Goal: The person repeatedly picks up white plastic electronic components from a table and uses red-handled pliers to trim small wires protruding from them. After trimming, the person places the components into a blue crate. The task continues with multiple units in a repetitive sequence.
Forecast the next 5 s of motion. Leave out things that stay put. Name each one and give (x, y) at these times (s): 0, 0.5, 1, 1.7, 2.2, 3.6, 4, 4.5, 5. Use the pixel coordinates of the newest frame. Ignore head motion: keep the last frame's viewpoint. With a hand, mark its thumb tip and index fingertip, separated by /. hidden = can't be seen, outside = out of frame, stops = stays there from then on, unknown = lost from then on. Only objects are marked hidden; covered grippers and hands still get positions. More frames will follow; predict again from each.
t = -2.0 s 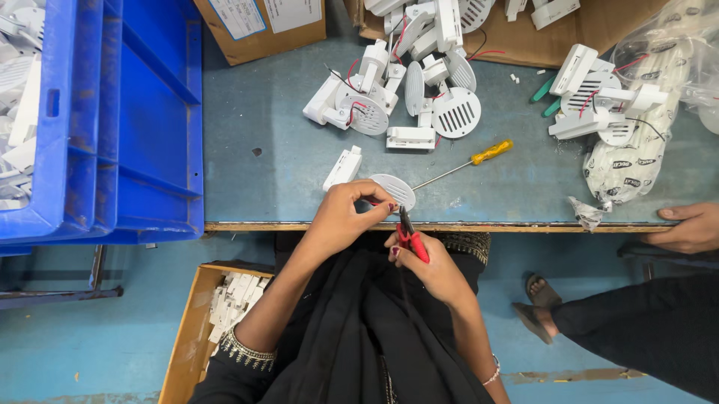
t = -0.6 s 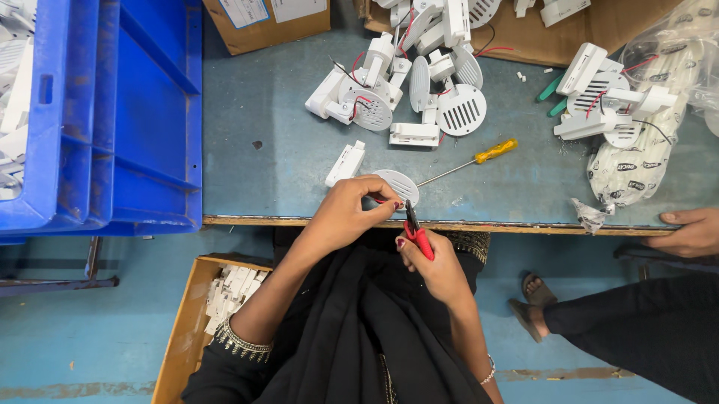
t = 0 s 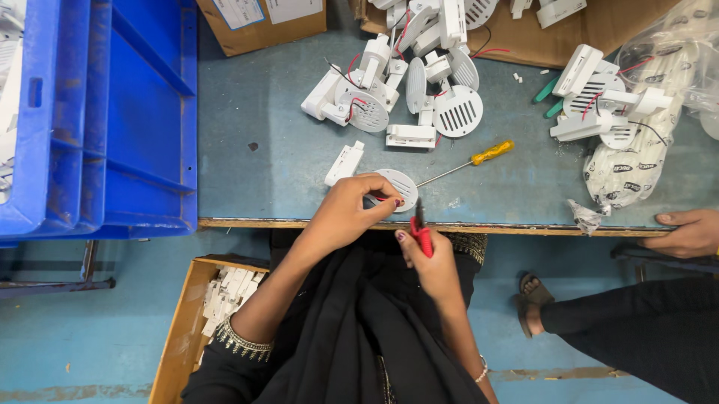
red-handled pliers: (420, 230) (576, 184) (564, 189) (568, 188) (572, 186) (459, 195) (461, 190) (465, 188) (465, 185)
white plastic fixture with slotted disc: (373, 180) (379, 182) (588, 101) (634, 87) (623, 89) stops
white plastic fixture with slotted disc: (415, 117) (415, 117) (415, 117) (415, 117) (429, 120) (375, 187) stops
left hand: (395, 203)/(395, 201) (396, 190)/(399, 191) (607, 56)/(609, 59) (626, 74)/(634, 59) (439, 100)/(427, 86) (398, 189)/(403, 185) (395, 194)/(402, 185) (396, 200)/(403, 189) (398, 203)/(401, 199)
right hand: (402, 233)/(408, 248) (551, 172)/(560, 162) (539, 180)/(545, 171) (544, 181)/(552, 170) (544, 180)/(552, 169) (422, 201)/(420, 190) (419, 192)/(423, 185) (422, 189)/(430, 180) (420, 191)/(426, 178)

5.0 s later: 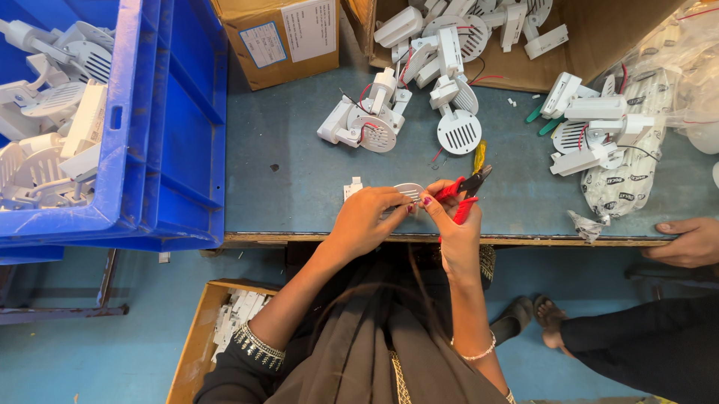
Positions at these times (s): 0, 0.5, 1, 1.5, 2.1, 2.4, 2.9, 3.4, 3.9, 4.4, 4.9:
red-handled pliers: (465, 192) (465, 193) (463, 194) (443, 216) (426, 234) (426, 234) (425, 233) (425, 233) (431, 232) (426, 231) (425, 229)
right hand: (426, 199)/(431, 188) (427, 200)/(433, 191) (425, 203)/(429, 194) (427, 223)/(416, 227) (411, 245)/(409, 254) (411, 247)/(407, 254) (412, 245)/(407, 254) (414, 243)/(411, 258) (418, 239)/(413, 250) (413, 244)/(405, 247) (414, 238)/(407, 246)

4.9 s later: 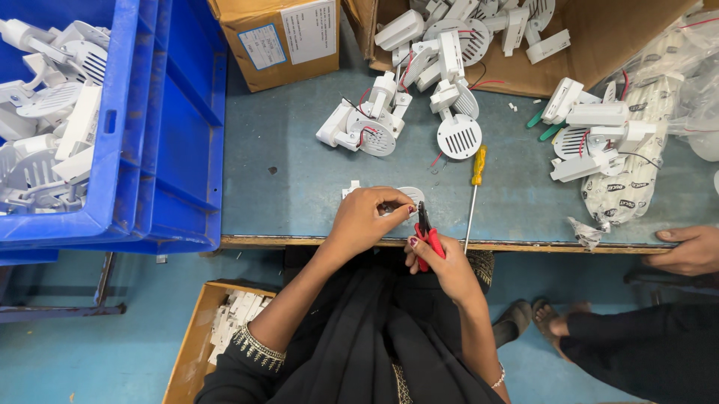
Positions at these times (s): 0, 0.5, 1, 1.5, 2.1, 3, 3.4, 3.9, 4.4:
red-handled pliers: (426, 232) (427, 231) (429, 235) (529, 207) (522, 186) (514, 185) (514, 184) (518, 186) (529, 190)
white plastic fixture with slotted disc: (384, 199) (384, 197) (386, 199) (387, 199) (468, 163) (646, 108) stops
white plastic fixture with slotted disc: (455, 126) (455, 126) (455, 126) (455, 126) (455, 126) (455, 126) (455, 126) (454, 123) (403, 179)
left hand: (408, 210)/(409, 205) (409, 208)/(409, 205) (409, 210)/(408, 207) (409, 213)/(409, 207) (457, 131)/(460, 135) (545, 133)/(549, 113) (443, 142)/(436, 116) (451, 136)/(457, 133) (389, 176)/(395, 184)
right hand: (415, 241)/(407, 249) (416, 237)/(413, 256) (412, 242)/(415, 259) (507, 203)/(504, 201) (511, 181)/(522, 172) (506, 187)/(520, 173) (504, 187)/(518, 174) stops

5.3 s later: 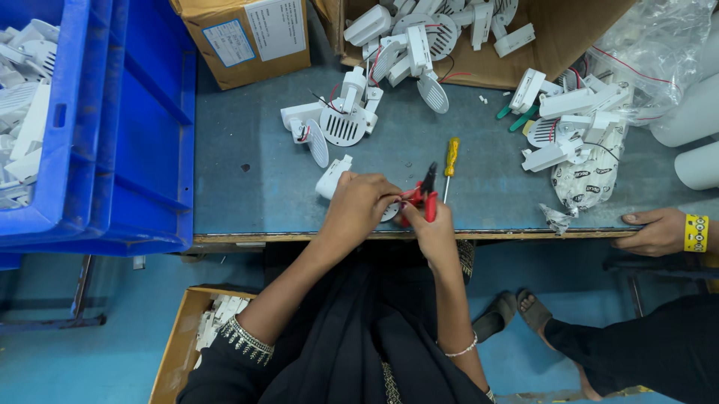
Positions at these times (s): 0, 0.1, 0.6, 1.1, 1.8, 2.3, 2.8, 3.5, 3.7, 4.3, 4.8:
red-handled pliers: (426, 193) (434, 195) (438, 195) (446, 193) (445, 193) (446, 193) (442, 192) (423, 228) (415, 234) stops
left hand: (396, 198)/(398, 194) (397, 201)/(399, 196) (392, 203)/(393, 201) (392, 207)/(397, 204) (406, 200)/(403, 194) (402, 206)/(400, 200) (399, 210)/(402, 207) (392, 212)/(392, 217) (394, 213)/(394, 218) (392, 217)/(396, 218) (389, 218)/(396, 218)
right hand: (405, 206)/(401, 200) (411, 206)/(408, 200) (413, 200)/(413, 200) (421, 199)/(418, 199) (421, 196)/(418, 196) (419, 198)/(418, 198) (415, 202)/(413, 199) (412, 240)/(406, 243) (406, 247)/(401, 249) (404, 252)/(398, 254) (407, 245)/(411, 261)

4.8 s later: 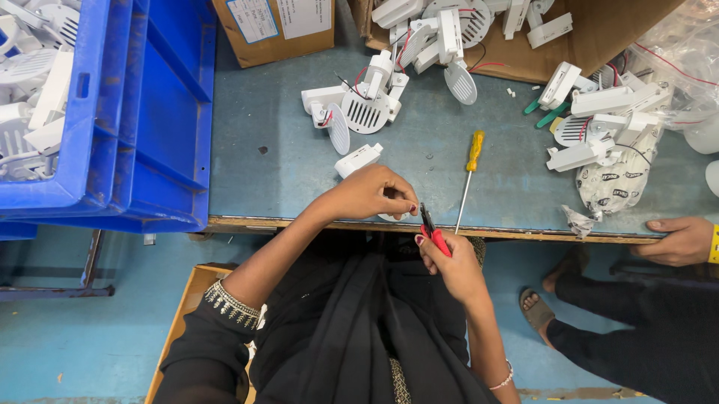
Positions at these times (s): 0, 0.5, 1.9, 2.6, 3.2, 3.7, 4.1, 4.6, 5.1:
red-handled pliers: (430, 230) (445, 225) (556, 183) (434, 206) (394, 229) (462, 214) (474, 185) (469, 183) (418, 231)
white plastic fixture with slotted disc: (375, 180) (372, 178) (644, 73) (621, 74) stops
white plastic fixture with slotted disc: (328, 114) (328, 114) (328, 114) (328, 114) (331, 116) (374, 162) (370, 168) stops
left hand: (407, 210)/(414, 210) (412, 203)/(412, 206) (662, 92)/(684, 59) (437, 231)/(441, 219) (338, 116)/(343, 99) (411, 175)/(410, 165) (415, 192)/(414, 190) (411, 192)/(413, 188) (407, 196)/(408, 193)
right hand: (421, 238)/(424, 254) (435, 228)/(430, 238) (541, 183)/(543, 174) (436, 213)/(407, 193) (399, 239)/(368, 227) (429, 228)/(430, 211) (435, 192)/(443, 177) (438, 194)/(435, 183) (404, 250)/(396, 244)

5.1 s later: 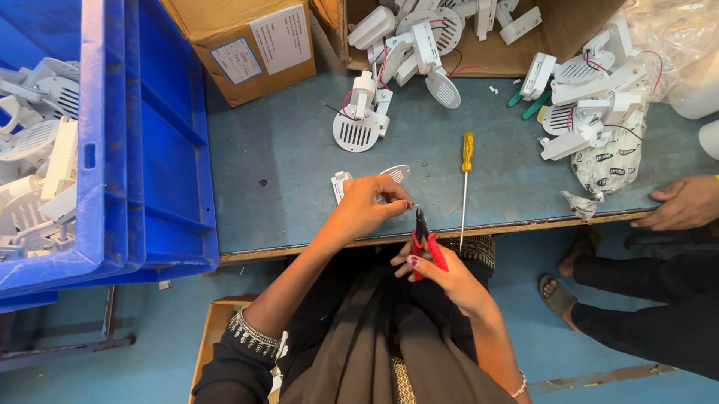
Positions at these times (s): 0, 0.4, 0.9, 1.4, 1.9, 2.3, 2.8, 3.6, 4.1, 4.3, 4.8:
red-handled pliers: (424, 238) (423, 238) (425, 238) (426, 238) (430, 235) (524, 202) (558, 173) (554, 175) (569, 178) stops
white plastic fixture with slotted disc: (368, 185) (369, 185) (370, 185) (370, 185) (370, 186) (370, 184) (369, 185) (374, 179) (498, 116) (652, 24) (623, 74)
left hand: (408, 206)/(408, 204) (407, 206)/(410, 203) (407, 206)/(409, 205) (407, 208)/(411, 206) (407, 207)/(409, 205) (406, 204)/(409, 201) (406, 202)/(418, 196) (400, 185)/(413, 178) (538, 74)/(551, 67) outside (610, 31)/(615, 24)
right hand: (413, 258)/(404, 254) (414, 257)/(405, 254) (415, 257)/(405, 251) (420, 251)/(408, 254) (421, 245)/(422, 260) (503, 208)/(500, 199) (535, 171)/(542, 161) (532, 172)/(540, 161) (545, 176)/(553, 164) stops

